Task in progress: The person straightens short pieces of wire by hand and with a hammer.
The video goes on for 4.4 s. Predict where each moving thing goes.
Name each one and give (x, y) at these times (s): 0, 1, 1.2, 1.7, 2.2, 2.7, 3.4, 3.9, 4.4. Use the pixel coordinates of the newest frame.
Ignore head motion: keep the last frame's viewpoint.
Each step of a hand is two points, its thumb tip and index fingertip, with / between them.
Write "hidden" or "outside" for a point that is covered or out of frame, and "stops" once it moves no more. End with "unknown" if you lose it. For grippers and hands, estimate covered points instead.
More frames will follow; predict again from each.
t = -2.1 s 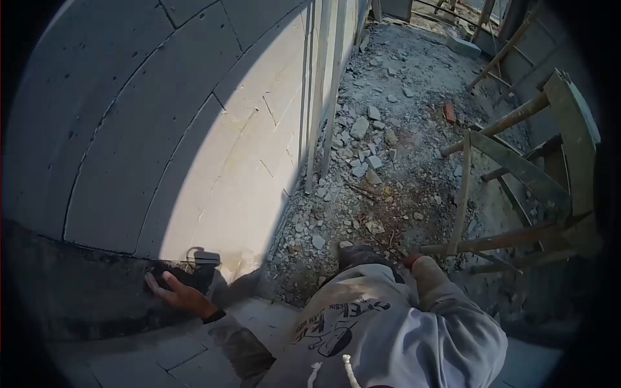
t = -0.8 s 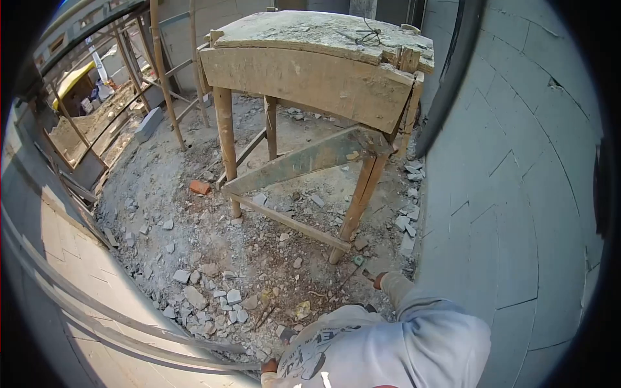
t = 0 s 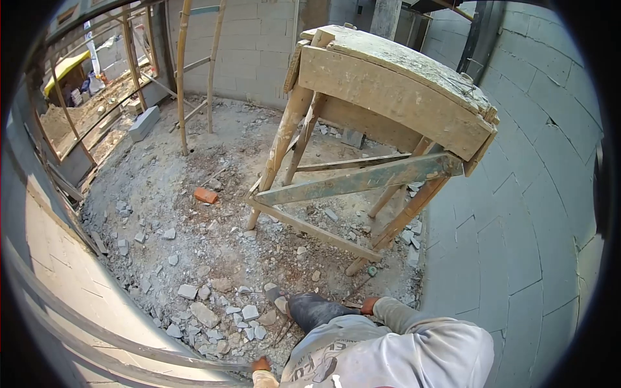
claw hammer with wooden handle: (354, 306) (247, 200) (243, 199) (238, 158) (265, 143) (288, 132) (302, 139) (346, 140) hidden
left hand: (263, 355)/(263, 354) (185, 223)/(186, 224) (183, 226)/(184, 227) (158, 164)/(158, 166) (197, 152)/(197, 155) (241, 99)/(240, 103) (282, 100)/(281, 102) (330, 81)/(329, 84) (348, 67)/(345, 70)
right hand: (362, 315)/(366, 313) (244, 204)/(257, 209) (239, 202)/(250, 209) (233, 163)/(240, 170) (244, 172)/(251, 178) (281, 131)/(284, 138) (296, 137)/(297, 143) (336, 142)/(337, 144) (376, 123)/(377, 123)

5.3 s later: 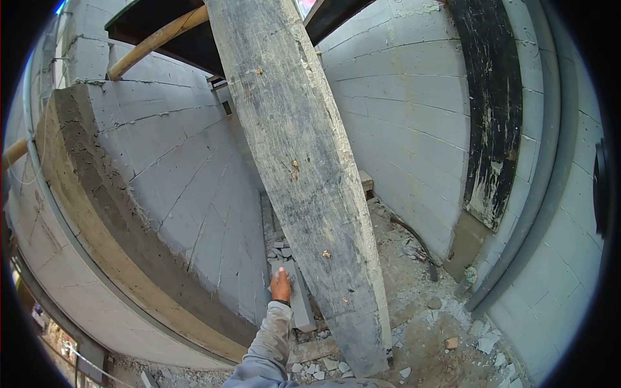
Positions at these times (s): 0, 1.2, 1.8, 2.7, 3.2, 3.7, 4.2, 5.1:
claw hammer with wooden handle: hidden (387, 260) (374, 253) (373, 250) (392, 269) (460, 366) (491, 368) (476, 341)
left hand: (280, 269)/(285, 269) (308, 385)/(305, 386) (302, 378)/(305, 384) (334, 355)/(336, 354) (331, 361)/(333, 358) (370, 364)/(370, 363) (391, 359)/(387, 362) (450, 319)/(450, 323)
right hand: (411, 377)/(410, 372) (382, 248)/(386, 243) (367, 241)/(372, 237) (363, 241)/(371, 239) (382, 261)/(387, 260) (457, 372)/(461, 374) (484, 374)/(484, 378) (472, 348)/(472, 352)

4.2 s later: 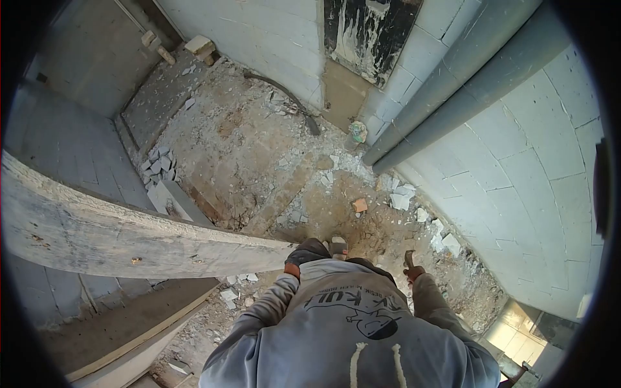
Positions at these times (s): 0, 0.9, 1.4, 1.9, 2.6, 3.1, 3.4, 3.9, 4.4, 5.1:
claw hammer with wooden handle: (409, 264) (381, 244) (353, 358) (397, 337) (453, 308) (482, 323) (480, 333) (483, 343) (485, 352) (494, 359)
left hand: (291, 276)/(289, 277) (337, 226)/(340, 228) (380, 239)/(381, 240) (406, 244)/(408, 245) (472, 221)/(471, 225) (501, 260)/(499, 262) (510, 284)/(508, 287) (521, 313)/(519, 312) (512, 339)/(510, 336) (492, 361)/(492, 360)
right hand: (402, 272)/(404, 275) (376, 256)/(379, 255) (331, 353)/(332, 354) (392, 337)/(385, 343) (453, 304)/(447, 307) (483, 319)/(477, 322) (482, 328)/(477, 329) (469, 324)/(463, 326) (488, 350)/(484, 351) (490, 363)/(487, 362)

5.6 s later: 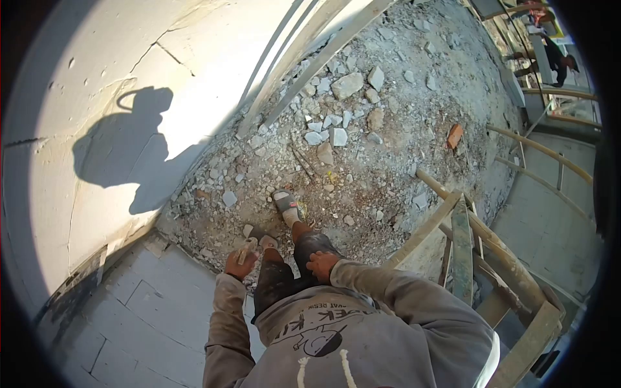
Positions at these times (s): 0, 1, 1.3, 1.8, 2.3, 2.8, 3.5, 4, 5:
claw hammer with wooden handle: (246, 250) (238, 258) (208, 225) (195, 222) (195, 221) (197, 216) (204, 198) stops
bunch of short wire pieces: hidden hidden hidden hidden hidden (218, 147) (198, 184) (195, 187) (204, 191)
left hand: (256, 255)/(253, 258) (244, 259)/(245, 257) (200, 208)/(206, 210) (190, 211)/(194, 212) (190, 211)/(191, 209) (194, 206)/(195, 204) (201, 191)/(203, 185) stops
right hand: (317, 275)/(313, 269) (265, 220)/(267, 218) (248, 153)/(249, 151) (242, 148)/(244, 147) (231, 168)/(228, 166) (225, 149)/(226, 148) (205, 183)/(205, 183) (203, 188)/(204, 189) (200, 183)/(201, 186)

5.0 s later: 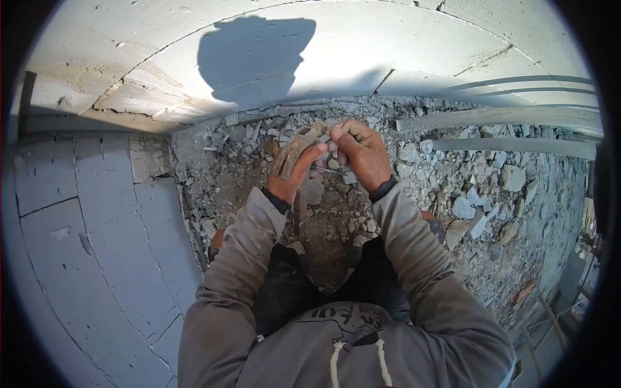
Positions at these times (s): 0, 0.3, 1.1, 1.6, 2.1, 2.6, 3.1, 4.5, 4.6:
claw hammer with wooden handle: (302, 167) (299, 169) (286, 165) (276, 169) (266, 171) (278, 172) (278, 174) (279, 153) (279, 153)
bunch of short wire pieces: (327, 155) (321, 147) (302, 144) (305, 152) (300, 157) (301, 152) (302, 152) (315, 138) (315, 138)
left hand: (318, 144)/(324, 140) (307, 140)/(317, 143) (288, 131)/(293, 135) (296, 136)/(294, 134) (291, 141)/(293, 142) (292, 135)/(302, 134) (293, 137)/(303, 138) (294, 130)/(305, 130) (294, 131)/(305, 129)
right hand: (336, 133)/(331, 140) (330, 139)/(326, 136) (311, 166)/(315, 163) (315, 152)/(324, 155) (303, 166)/(305, 176) (304, 159)/(302, 164) (302, 160)/(301, 164) (310, 150)/(306, 161) (312, 150)/(309, 162)

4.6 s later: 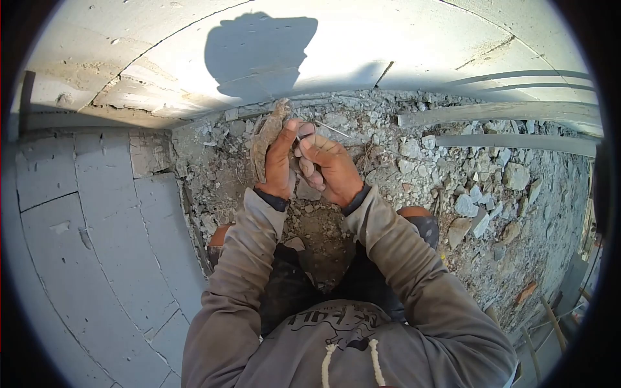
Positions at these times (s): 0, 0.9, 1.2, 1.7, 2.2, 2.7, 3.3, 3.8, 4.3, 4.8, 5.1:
claw hammer with wooden handle: (272, 145) (312, 194) stops
bunch of short wire pieces: (310, 131) (315, 127) (309, 135) (305, 149) (321, 165) (303, 137) (310, 131) (295, 138) (302, 132) (309, 135) (313, 135)
left hand: (289, 123)/(302, 122) (301, 128)/(307, 124) (305, 133)/(304, 129) (300, 143)/(294, 140) (328, 168)/(323, 164) (294, 141)/(305, 142) (307, 139)/(310, 135) (307, 137)/(297, 132) (299, 135)/(302, 126) (308, 135)/(309, 144) (309, 137)/(310, 149)
right hand: (307, 143)/(304, 155) (329, 137)/(324, 151) (320, 136)/(323, 141) (312, 161)/(321, 160) (317, 120)/(334, 129) (317, 137)/(325, 149) (327, 131)/(331, 138) (327, 127)/(331, 133) (336, 117)/(336, 125) (326, 132)/(331, 135) (326, 134)/(330, 137)

